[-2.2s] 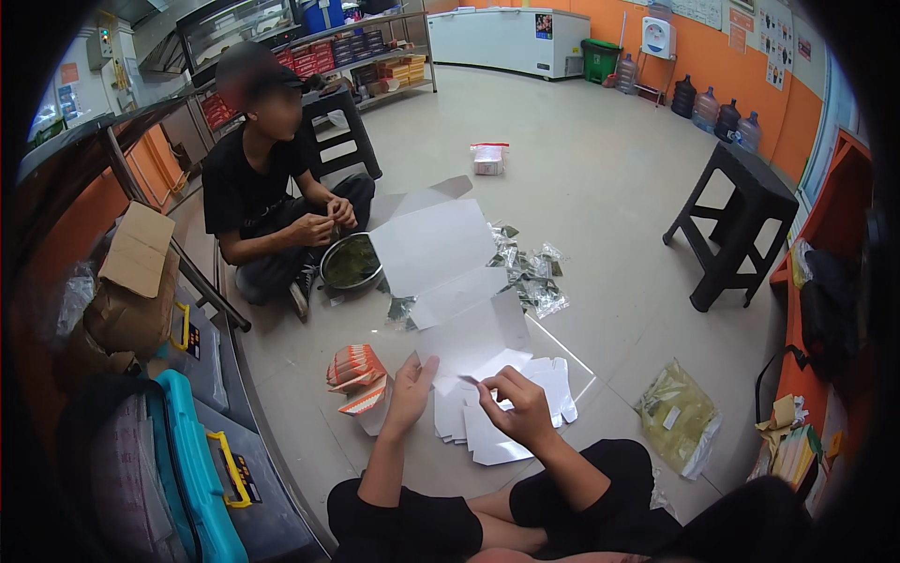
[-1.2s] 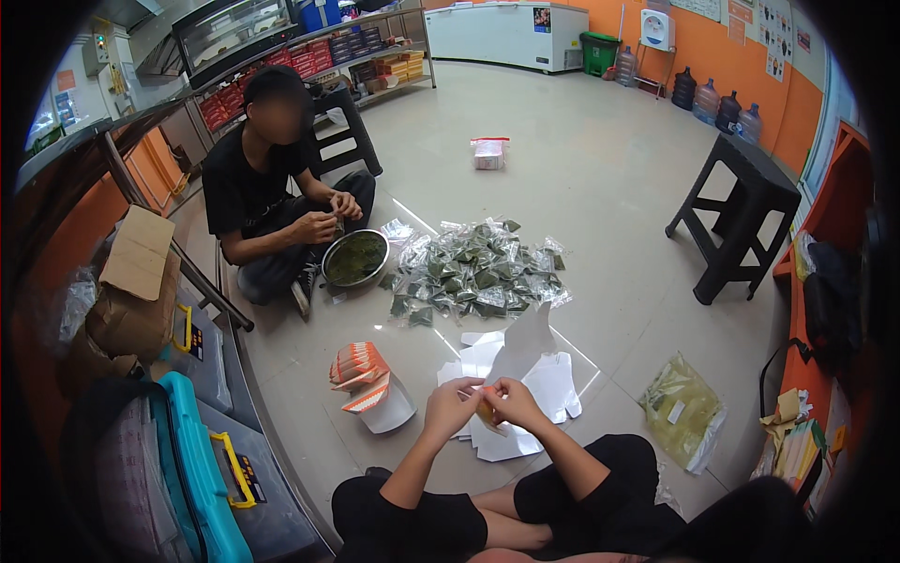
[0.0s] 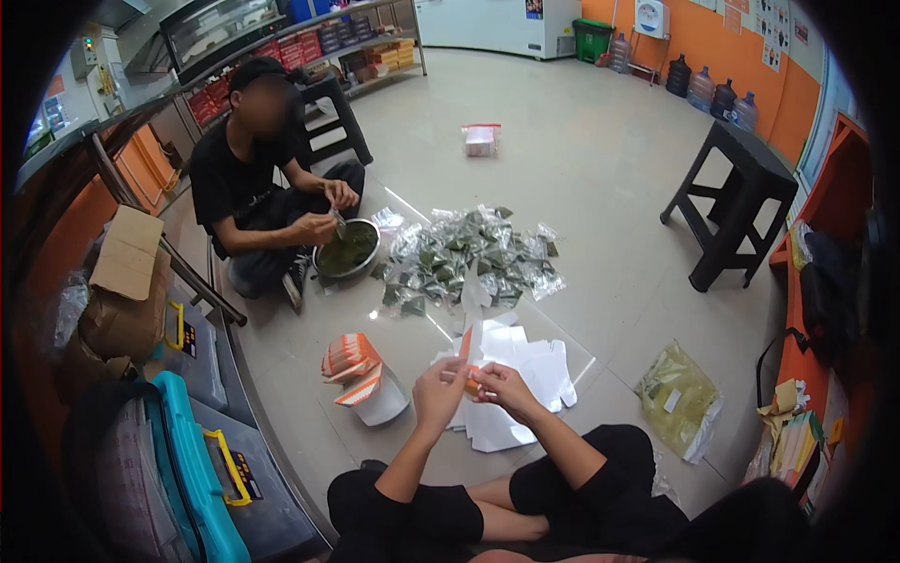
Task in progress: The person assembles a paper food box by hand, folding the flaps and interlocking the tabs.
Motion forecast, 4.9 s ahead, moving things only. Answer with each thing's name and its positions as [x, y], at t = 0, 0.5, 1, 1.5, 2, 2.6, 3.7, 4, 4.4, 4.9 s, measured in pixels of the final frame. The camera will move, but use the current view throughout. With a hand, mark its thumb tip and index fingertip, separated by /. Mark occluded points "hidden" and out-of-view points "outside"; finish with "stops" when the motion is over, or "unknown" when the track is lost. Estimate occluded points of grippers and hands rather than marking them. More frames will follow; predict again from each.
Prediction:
white paper food box with orange and green print: [470, 335] [471, 326] [462, 321] [480, 309] [490, 314] [484, 316] [475, 300] [477, 317] [458, 363] [466, 351]
left hand: [465, 370]/[462, 363] [464, 365]/[463, 357] [466, 368]/[462, 360] [469, 370]/[468, 365] [473, 373]/[470, 366] [473, 378]/[474, 374] [467, 372]/[463, 372] [461, 363]/[446, 359] [431, 350]/[436, 352] [457, 355]/[456, 348]
right hand: [476, 374]/[476, 380] [478, 366]/[477, 373] [476, 365]/[476, 368] [477, 366]/[478, 368] [488, 371]/[489, 365] [486, 375]/[485, 367] [516, 342]/[547, 303] [514, 351]/[506, 318] [501, 375]/[470, 364] [497, 369]/[490, 357]

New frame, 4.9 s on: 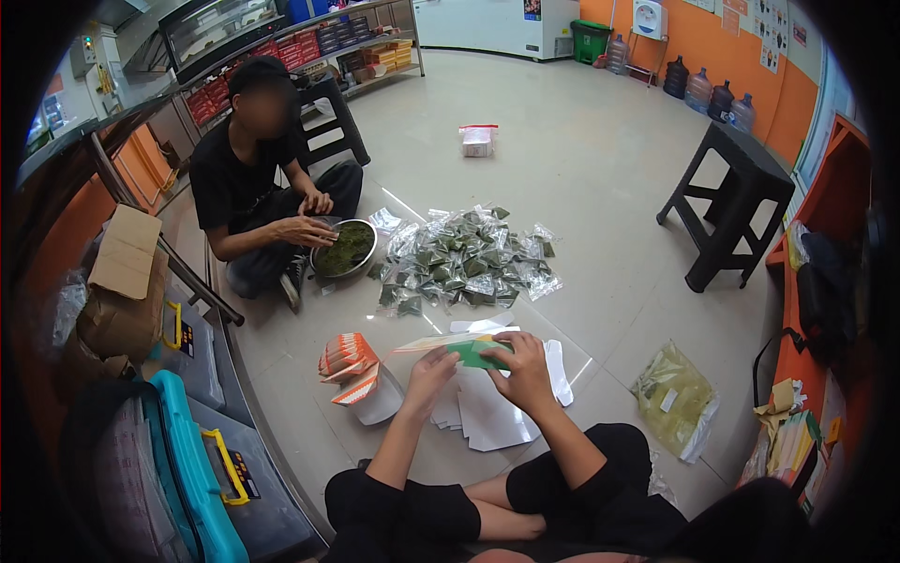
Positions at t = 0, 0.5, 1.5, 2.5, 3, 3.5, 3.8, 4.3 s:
white paper food box with orange and green print: [461, 350] [449, 353] [457, 361] [439, 369] [431, 375] [443, 369] [470, 363] [470, 359]
left hand: [452, 355]/[451, 348] [469, 360]/[460, 353] [480, 365]/[478, 356] [470, 367]/[465, 357] [458, 371]/[451, 354] [471, 375]/[468, 359] [485, 377]/[476, 363] [444, 359]/[443, 341]
right hand: [492, 368]/[486, 356] [486, 365]/[490, 357] [486, 359]/[494, 364] [485, 366]/[491, 364] [485, 368]/[491, 366] [481, 373]/[492, 370] [506, 358]/[513, 357] [490, 357]/[499, 370]

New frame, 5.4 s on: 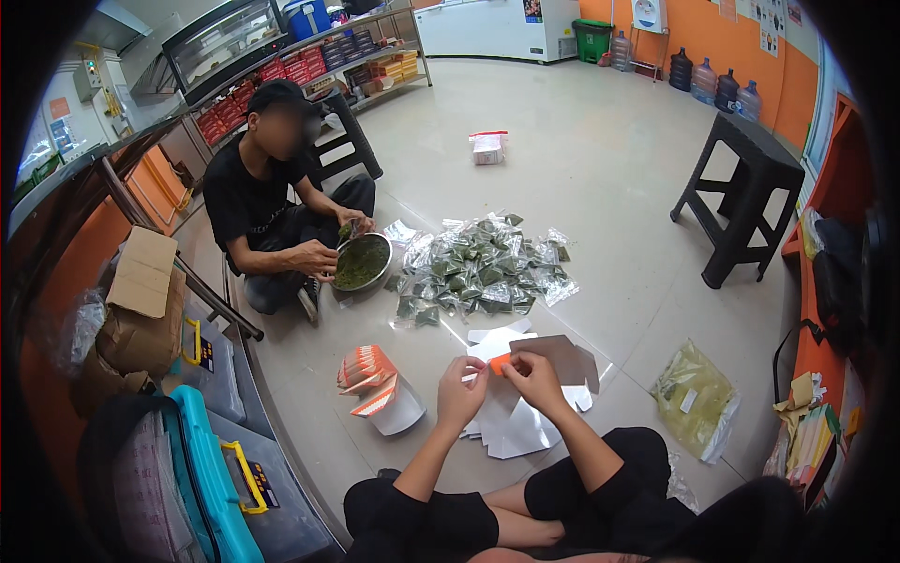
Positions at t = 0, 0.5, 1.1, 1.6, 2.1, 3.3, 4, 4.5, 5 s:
white paper food box with orange and green print: [527, 372] [532, 370] [534, 369] [535, 369] [543, 377] [539, 379] [529, 370] [489, 374] [490, 379]
left hand: [486, 370]/[483, 362] [486, 368]/[483, 367] [482, 370]/[483, 367] [480, 369]/[483, 367] [482, 373]/[486, 370] [480, 376]/[478, 373] [479, 388]/[476, 384] [468, 389]/[465, 385] [476, 375]/[471, 369]
right hand: [504, 367]/[508, 368] [491, 379]/[496, 363] [497, 384]/[499, 368] [496, 379]/[495, 363] [499, 383]/[495, 366] [496, 379]/[488, 360] [496, 394]/[494, 372] [510, 369]/[524, 366] [529, 362]/[528, 357]

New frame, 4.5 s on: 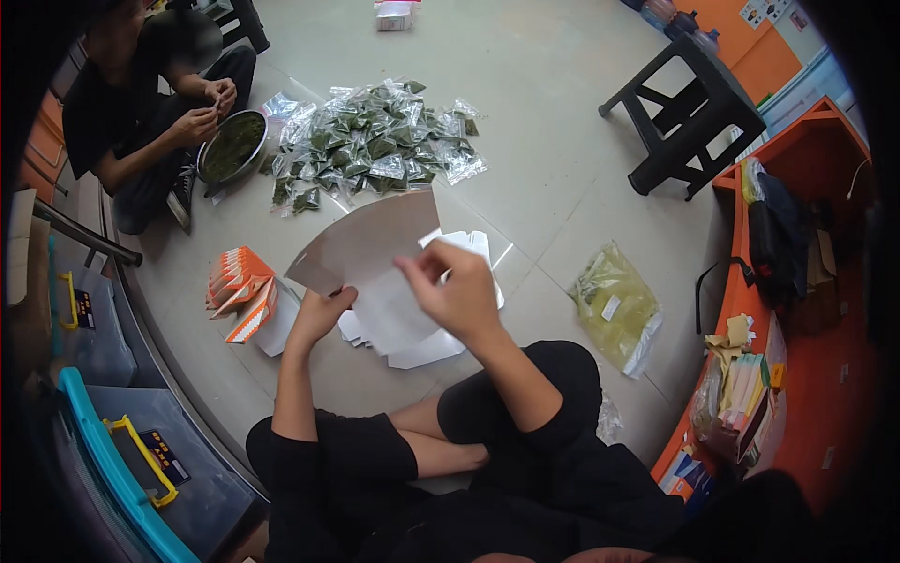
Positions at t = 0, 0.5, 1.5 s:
left hand: [354, 293]/[351, 288] [362, 274]/[357, 265] [331, 257]/[310, 259]
right hand: [404, 270]/[423, 264] [429, 257]/[426, 250] [412, 271]/[413, 268]

